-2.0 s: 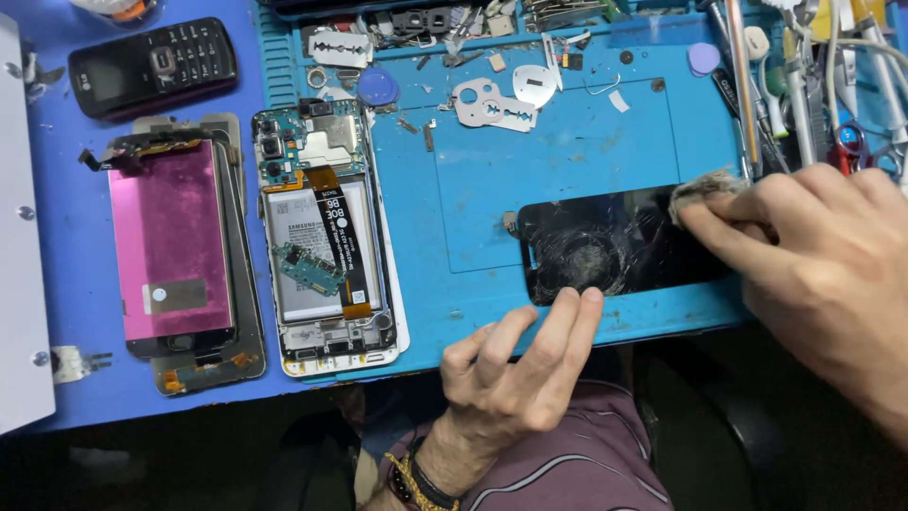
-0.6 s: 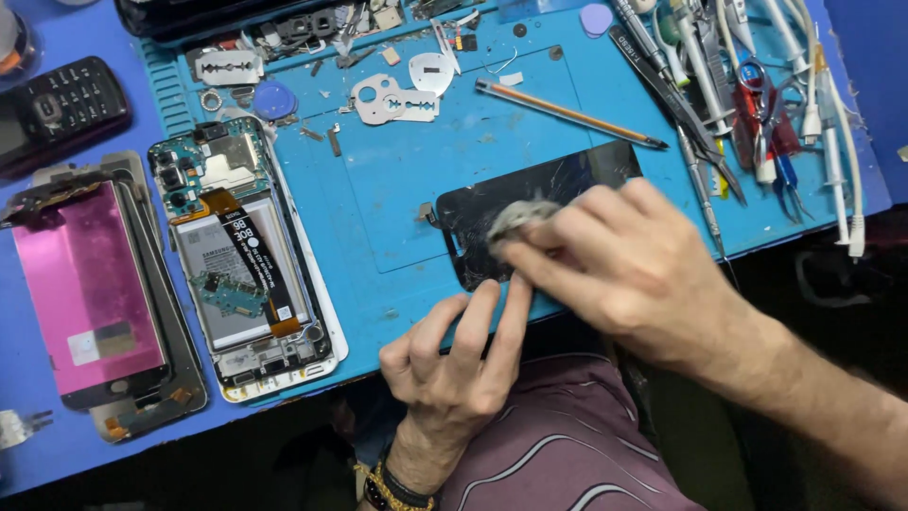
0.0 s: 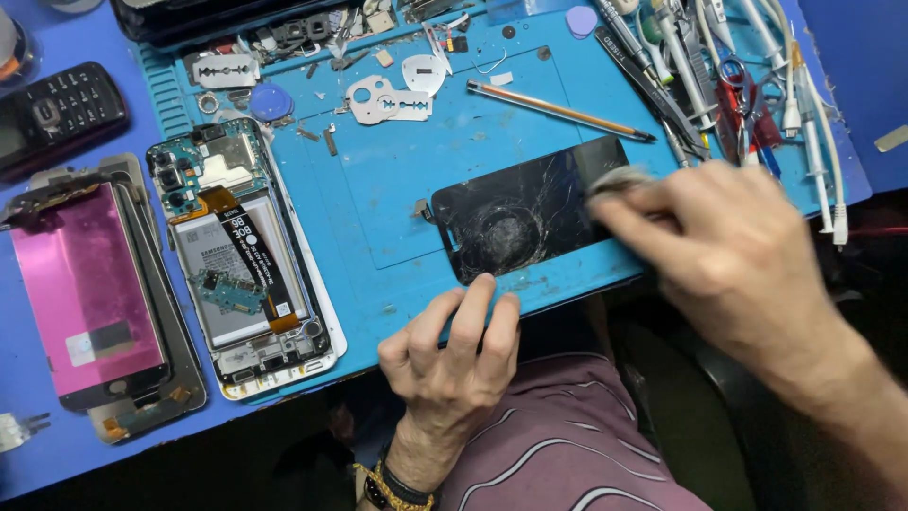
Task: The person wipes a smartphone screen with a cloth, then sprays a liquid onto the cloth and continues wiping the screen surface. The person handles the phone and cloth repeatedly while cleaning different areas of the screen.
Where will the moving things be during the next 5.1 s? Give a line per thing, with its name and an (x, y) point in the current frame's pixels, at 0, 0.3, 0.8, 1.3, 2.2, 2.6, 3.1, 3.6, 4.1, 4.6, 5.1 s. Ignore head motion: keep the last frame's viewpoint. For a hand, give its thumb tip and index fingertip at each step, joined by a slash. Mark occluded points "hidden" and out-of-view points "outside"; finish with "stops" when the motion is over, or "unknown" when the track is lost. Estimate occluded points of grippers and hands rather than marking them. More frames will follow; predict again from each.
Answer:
crumpled grey cloth: (617, 186) (532, 218) (608, 175) (608, 168) (618, 215) (586, 168) (510, 231) (485, 250) (473, 251) (478, 250) (473, 231)
left hand: (493, 286)/(509, 292) (499, 288)/(511, 288) (488, 286)/(508, 295) (489, 283)/(507, 294) (485, 288)/(506, 295) (490, 283)/(508, 290) (495, 301)/(504, 321) (499, 311)/(503, 324) (498, 307)/(502, 317) stops
right hand: (635, 219)/(601, 197) (541, 258)/(517, 228) (633, 198)/(595, 188) (629, 187)/(598, 178) (620, 248)/(598, 229) (597, 196)/(573, 185) (518, 268)/(495, 246) (493, 296)/(466, 272) (479, 298)/(450, 269) (483, 297)/(455, 269) (488, 253)/(456, 243)

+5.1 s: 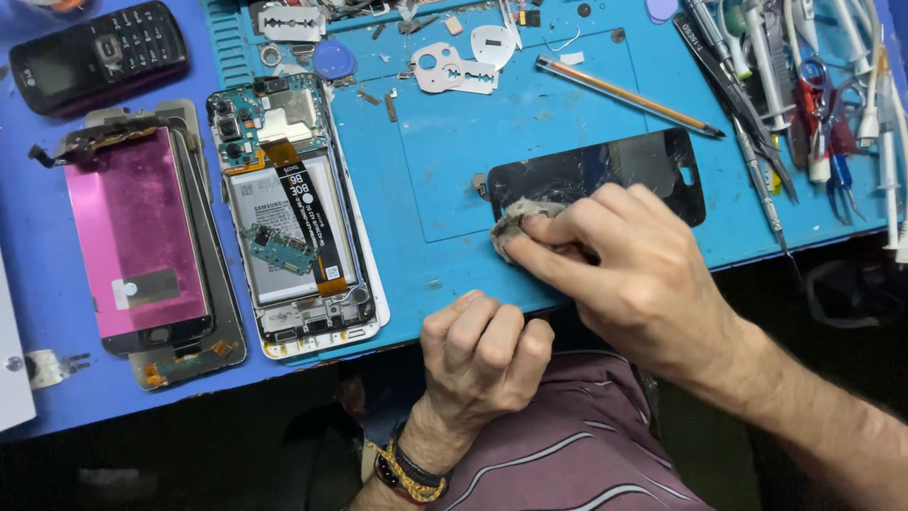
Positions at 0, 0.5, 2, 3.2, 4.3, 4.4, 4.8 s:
crumpled grey cloth: (522, 224) (847, 117) (801, 69) stops
roll of masking tape: hidden hidden hidden hidden (659, 320) (642, 310) (617, 270)
left hand: (536, 307)/(541, 316) (529, 284)/(539, 315) (577, 332)/(561, 307) (527, 366)/(510, 377) (610, 404)/(573, 414) (590, 394)/(545, 377) (567, 354)/(546, 320)
right hand: (539, 248)/(508, 235) (841, 162)/(832, 122) (612, 288)/(618, 231) outside (603, 376)/(629, 360) (589, 370)/(615, 353) (566, 347)/(597, 330)

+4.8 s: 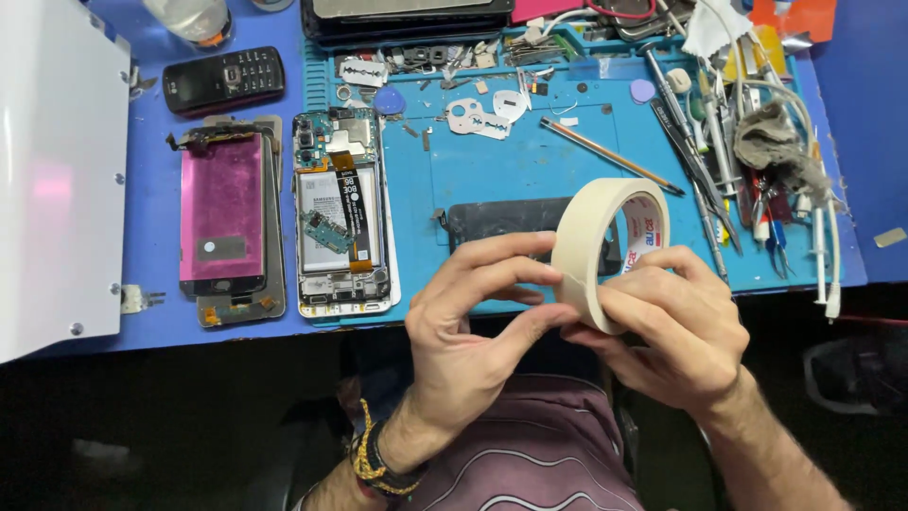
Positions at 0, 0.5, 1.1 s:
roll of masking tape: (613, 253) (613, 233) (613, 237)
left hand: (570, 313)/(555, 277) (574, 294)/(556, 259) (563, 290)/(559, 247)
right hand: (570, 327)/(596, 309) (566, 306)/(592, 280) (568, 311)/(589, 283)

